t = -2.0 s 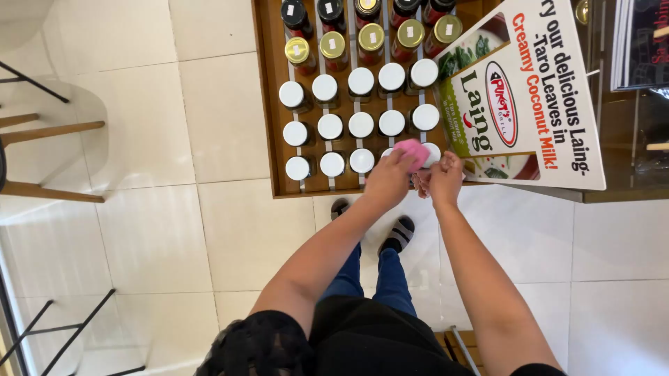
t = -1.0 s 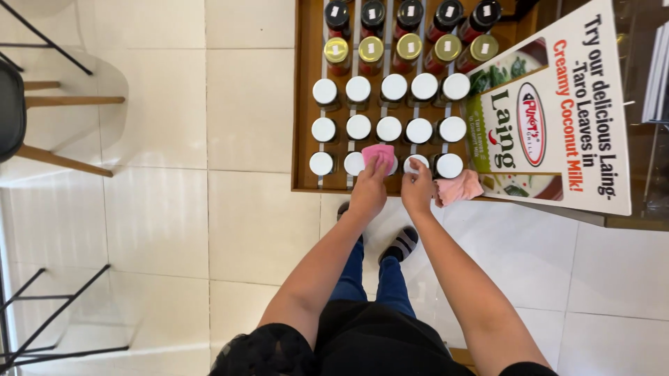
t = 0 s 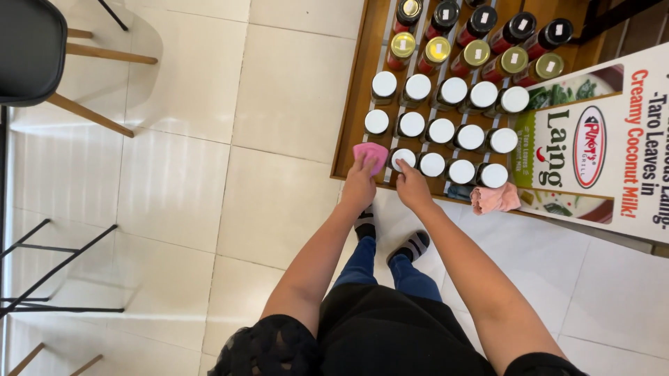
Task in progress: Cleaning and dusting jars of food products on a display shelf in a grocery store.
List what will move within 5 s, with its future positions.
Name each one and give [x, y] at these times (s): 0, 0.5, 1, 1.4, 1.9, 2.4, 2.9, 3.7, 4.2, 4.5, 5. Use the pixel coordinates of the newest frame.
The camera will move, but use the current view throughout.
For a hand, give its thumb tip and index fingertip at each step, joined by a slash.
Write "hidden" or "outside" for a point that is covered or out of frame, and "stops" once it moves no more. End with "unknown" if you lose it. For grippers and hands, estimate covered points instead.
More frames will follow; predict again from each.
bright pink cloth: [370, 157] [383, 187] [359, 171] [321, 157] [291, 145] [335, 176] [336, 197] [351, 290] [394, 372] outside [449, 345]
left hand: [369, 178]/[375, 158] [379, 209]/[385, 184] [332, 182]/[334, 156] [293, 149]/[305, 150] [276, 131]/[284, 130] [307, 170]/[311, 167] [294, 192]/[295, 183] [342, 284]/[327, 250] outside/[403, 357] outside/[444, 373] [457, 364]/[467, 339]
right hand: [399, 174]/[397, 159] [401, 192]/[393, 196] [372, 174]/[370, 164] [338, 157]/[342, 144] [348, 156]/[357, 140] [358, 175]/[371, 172] [358, 199]/[356, 188] [374, 286]/[390, 265] [400, 371]/[401, 339] outside/[449, 360] [439, 349]/[436, 324]

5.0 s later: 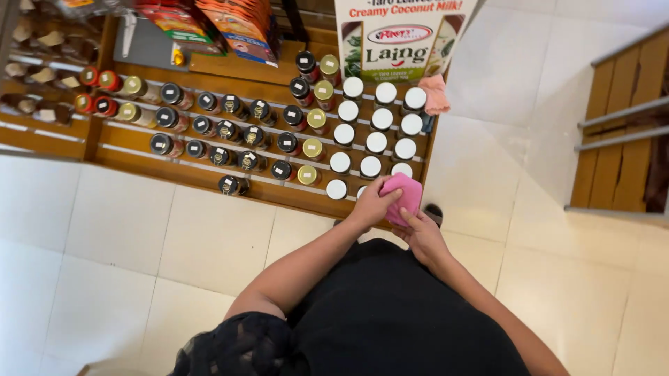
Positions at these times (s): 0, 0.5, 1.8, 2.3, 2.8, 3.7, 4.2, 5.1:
bright pink cloth: [402, 197] [409, 205] [374, 208] [365, 203] [393, 188] [376, 195] [365, 195] [340, 186]
white-lidded glass jar: [156, 194] [156, 194] [156, 194] [386, 195] [397, 200] [415, 206] [410, 210] [391, 182]
left hand: [401, 191]/[398, 178] [403, 199]/[402, 195] [373, 192]/[376, 192] [358, 191]/[366, 190] [390, 198]/[396, 174] [375, 189]/[382, 187] [363, 189]/[364, 183] [339, 182]/[338, 173]
right hand: [405, 209]/[398, 206] [417, 202]/[411, 197] [386, 204]/[375, 204] [379, 204]/[391, 181] [384, 210]/[401, 187] [410, 209]/[426, 191] [393, 217]/[415, 195] [386, 196]/[402, 172]

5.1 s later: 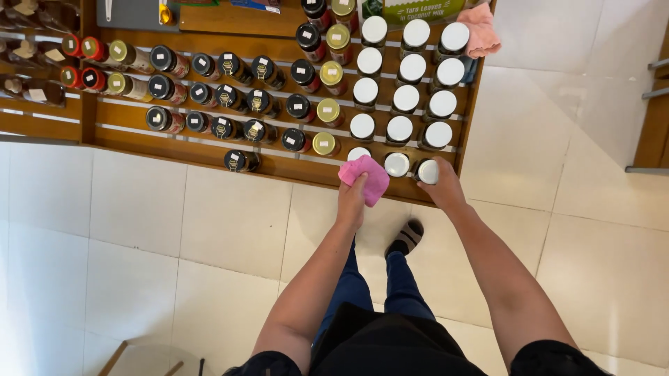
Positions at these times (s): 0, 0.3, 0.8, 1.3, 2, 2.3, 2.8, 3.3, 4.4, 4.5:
bright pink cloth: [366, 179] [362, 177] [357, 170] [348, 178] [384, 168] [397, 178] [375, 172] [386, 219] [377, 182] [375, 182]
white-lidded glass jar: [426, 171] [427, 171] [433, 178] [440, 186] stops
white-lidded glass jar: [396, 164] [396, 164] [396, 164] [396, 171] [333, 254] [346, 296] [404, 273] [394, 270] [371, 293] [376, 281]
left hand: [364, 174]/[362, 163] [362, 173]/[360, 163] [358, 167]/[360, 158] [350, 175]/[352, 166] [381, 168]/[398, 171] [395, 178]/[413, 186] [380, 186]/[383, 162] [381, 235]/[393, 205] [381, 182]/[401, 180] [382, 184]/[400, 185]
right hand: [418, 184]/[436, 156] [421, 185]/[438, 158] [403, 185]/[424, 152] [398, 182]/[406, 154] [354, 235]/[376, 196] [352, 258]/[415, 210] [383, 253]/[423, 208] [382, 244]/[398, 196] [362, 263]/[392, 207] [365, 258]/[395, 205]

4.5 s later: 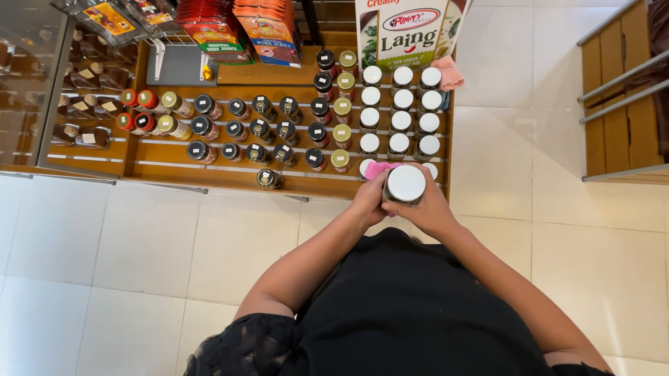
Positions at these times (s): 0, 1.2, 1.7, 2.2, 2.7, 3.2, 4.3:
bright pink cloth: [379, 169] [410, 184] [402, 185] [403, 174] [382, 178] [385, 176] [396, 186]
white-lidded glass jar: [403, 186] [403, 207] [403, 206] [414, 192] [417, 174] [410, 177] [428, 190]
left hand: [386, 168]/[399, 171] [404, 192]/[419, 173] [394, 193]/[409, 173] [402, 184]/[409, 166] [376, 170]/[381, 169] [386, 173]/[399, 173] [399, 187]/[401, 184]
right hand: [384, 207]/[402, 166] [387, 212]/[395, 179] [386, 211]/[398, 186] [397, 201]/[411, 175] [401, 188]/[416, 162] [397, 194]/[406, 159] [415, 195]/[428, 179]

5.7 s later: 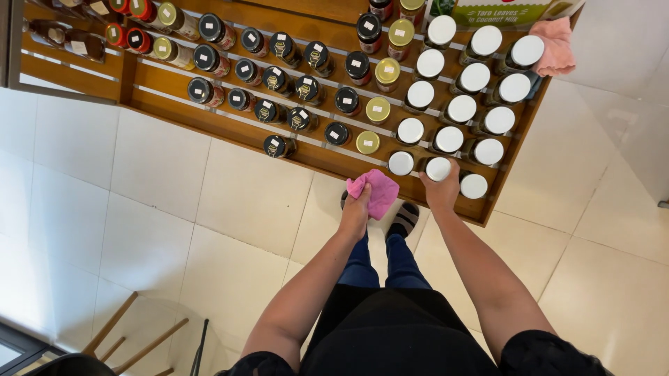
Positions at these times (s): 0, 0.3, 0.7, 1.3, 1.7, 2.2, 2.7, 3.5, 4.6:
bright pink cloth: [375, 192] [377, 188] [369, 182] [358, 180] [353, 178] [344, 194] [394, 201] [410, 183] [448, 261]
white-lidded glass jar: [400, 163] [400, 163] [400, 163] [400, 163] [402, 169] [400, 174] [410, 211] [419, 275] [437, 256]
left hand: [367, 184]/[369, 178] [370, 180]/[374, 177] [362, 172]/[367, 167] [352, 169]/[360, 165] [348, 168]/[353, 163] [344, 189]/[349, 181] [389, 211]/[403, 191] [407, 182]/[430, 183] [443, 277]/[468, 256]
right hand: [420, 173]/[448, 158] [422, 175]/[448, 158] [425, 177]/[450, 158] [427, 177]/[447, 155] [405, 180]/[414, 155] [400, 188]/[406, 162] [397, 218]/[415, 190] [396, 282]/[454, 221] [411, 255]/[432, 212]

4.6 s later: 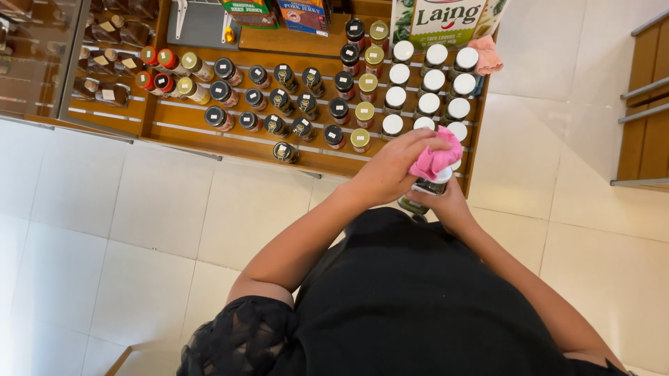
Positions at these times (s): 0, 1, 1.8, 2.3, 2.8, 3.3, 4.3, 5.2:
bright pink cloth: [436, 155] [409, 157] [386, 163] [399, 170] [367, 177] [364, 172] [354, 186] [353, 192]
white-lidded glass jar: [429, 186] [427, 169] [424, 168] [403, 192] [391, 175] [397, 161] [392, 154] [388, 155]
left hand: [434, 172]/[449, 143] [409, 169]/[419, 146] [381, 150]/[388, 149] [399, 182]/[409, 162] [370, 171]/[372, 166] [360, 162]/[362, 164] [349, 177]/[351, 178] [349, 183]/[350, 182]
right hand: [408, 195]/[420, 162] [423, 157]/[413, 158] [402, 182]/[429, 148] [384, 203]/[395, 167] [377, 186]/[395, 163] [384, 169]/[397, 151] [394, 165]/[403, 143] [390, 165]/[390, 141]

